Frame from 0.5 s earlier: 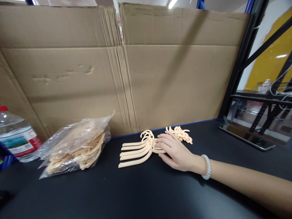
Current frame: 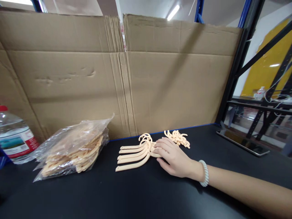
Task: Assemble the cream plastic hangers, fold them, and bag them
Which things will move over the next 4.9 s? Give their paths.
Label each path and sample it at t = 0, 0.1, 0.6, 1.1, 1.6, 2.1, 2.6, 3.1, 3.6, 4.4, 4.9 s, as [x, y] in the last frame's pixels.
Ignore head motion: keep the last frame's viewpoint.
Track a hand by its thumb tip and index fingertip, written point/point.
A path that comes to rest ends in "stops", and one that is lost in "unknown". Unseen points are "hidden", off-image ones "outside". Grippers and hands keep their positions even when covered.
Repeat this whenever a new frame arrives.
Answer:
cream plastic hanger: [149, 154] [149, 154] [149, 154] [142, 155] [144, 154] [145, 152] [141, 146] [140, 147] [141, 150] [142, 151] [144, 154]
cream hanger end piece: hidden hidden hidden [183, 141] [182, 138] [182, 132] [173, 131] [177, 140] [175, 143] stops
right hand: [159, 160]/[152, 155] [157, 162]/[152, 148] [148, 168]/[150, 145] [178, 140]/[173, 137] [178, 140]/[176, 139] [184, 133]/[181, 132] [174, 144]/[177, 141] [174, 144]/[174, 148] [172, 149]/[175, 152] [173, 150]/[176, 151] [173, 151]/[178, 154]

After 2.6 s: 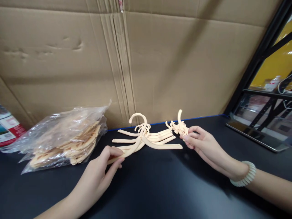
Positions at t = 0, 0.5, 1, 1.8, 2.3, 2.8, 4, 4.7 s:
cream plastic hanger: [143, 138] [141, 139] [143, 142] [144, 143] [145, 146] [144, 140] [146, 169] [144, 169]
cream hanger end piece: [181, 122] [186, 132] [184, 135] [185, 137] [185, 137] [187, 135] [196, 160] [196, 161]
left hand: [121, 158]/[121, 157] [122, 156]/[128, 152] [123, 157]/[128, 152] [125, 159]/[130, 155] [125, 161]/[130, 156] [125, 161]/[131, 155] [115, 184]/[117, 191] [109, 182]/[103, 190]
right hand: [183, 137]/[184, 133] [182, 138]/[181, 141] [180, 143]/[183, 146] [181, 144]/[184, 145] [180, 145]/[185, 149] [179, 144]/[185, 144] [198, 159]/[199, 157] [194, 155]/[200, 154]

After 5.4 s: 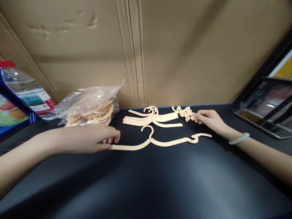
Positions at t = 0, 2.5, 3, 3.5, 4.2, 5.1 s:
cream plastic hanger: [153, 122] [153, 122] [153, 122] [153, 122] [152, 120] [146, 113]
right hand: [192, 113]/[200, 123] [193, 111]/[201, 119] [195, 109]/[202, 118] [192, 115]/[188, 115] [186, 116]/[184, 118] [190, 114]/[185, 115]

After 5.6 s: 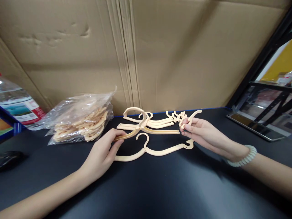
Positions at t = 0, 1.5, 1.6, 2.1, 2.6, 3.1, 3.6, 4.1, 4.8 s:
cream plastic hanger: [141, 128] [146, 135] [145, 134] [145, 124] [137, 121] [141, 149] [145, 149] [148, 143] [149, 143]
cream hanger end piece: [190, 119] [184, 127] [184, 124] [189, 120] [192, 120] [191, 143] [193, 142] [191, 137] [190, 134]
left hand: [122, 139]/[126, 136] [125, 142]/[128, 141] [124, 142]/[128, 140] [124, 142]/[129, 139] [120, 138]/[123, 135] [115, 157]/[110, 167] [118, 161]/[116, 169] [123, 155]/[125, 157] [122, 152]/[126, 148]
right hand: [183, 125]/[183, 126] [180, 132]/[183, 137] [178, 132]/[184, 136] [179, 128]/[186, 132] [191, 117]/[186, 118] [193, 141]/[194, 144] [196, 148]/[200, 147] [194, 140]/[203, 138] [192, 139]/[187, 133]

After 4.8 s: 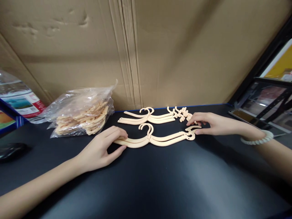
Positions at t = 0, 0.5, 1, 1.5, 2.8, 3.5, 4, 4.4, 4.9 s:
cream plastic hanger: [148, 119] [148, 119] [148, 119] [148, 119] [148, 119] [148, 114] [141, 118] [142, 121] [143, 123]
cream hanger end piece: hidden hidden hidden [191, 115] [190, 110] [198, 101] [186, 102] [191, 116] [190, 118]
left hand: [123, 145]/[127, 141] [115, 130]/[117, 129] [116, 132]/[118, 132] [117, 134]/[119, 135] [119, 129]/[123, 128] [132, 117]/[131, 120] [128, 136]/[128, 132] stops
right hand: [193, 133]/[187, 127] [191, 120]/[190, 120] [197, 114]/[194, 115] [196, 117]/[187, 115] [195, 108]/[191, 110] [206, 98]/[201, 98] [187, 116]/[190, 112] [183, 125]/[183, 125] [183, 124]/[184, 128]

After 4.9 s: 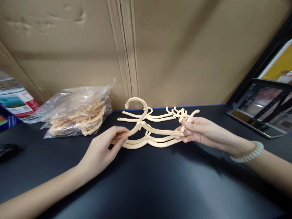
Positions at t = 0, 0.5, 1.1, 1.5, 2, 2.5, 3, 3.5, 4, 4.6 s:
cream plastic hanger: [141, 123] [142, 125] [142, 122] [139, 119] [141, 124] [148, 138] [148, 135] stops
cream hanger end piece: [189, 119] [187, 121] [190, 117] [194, 114] [193, 124] [190, 130] [187, 127] [185, 126] [186, 126] [190, 130]
left hand: [126, 138]/[128, 133] [126, 139]/[128, 134] [126, 139]/[129, 135] [125, 137]/[127, 133] [125, 142]/[123, 140] unknown
right hand: [183, 125]/[183, 129] [181, 126]/[186, 130] [180, 124]/[184, 126] [181, 124]/[180, 125] [196, 123]/[195, 121] [197, 137]/[199, 136] [192, 134]/[195, 133] [191, 131]/[193, 129] [194, 126]/[190, 123] [194, 140]/[188, 132]

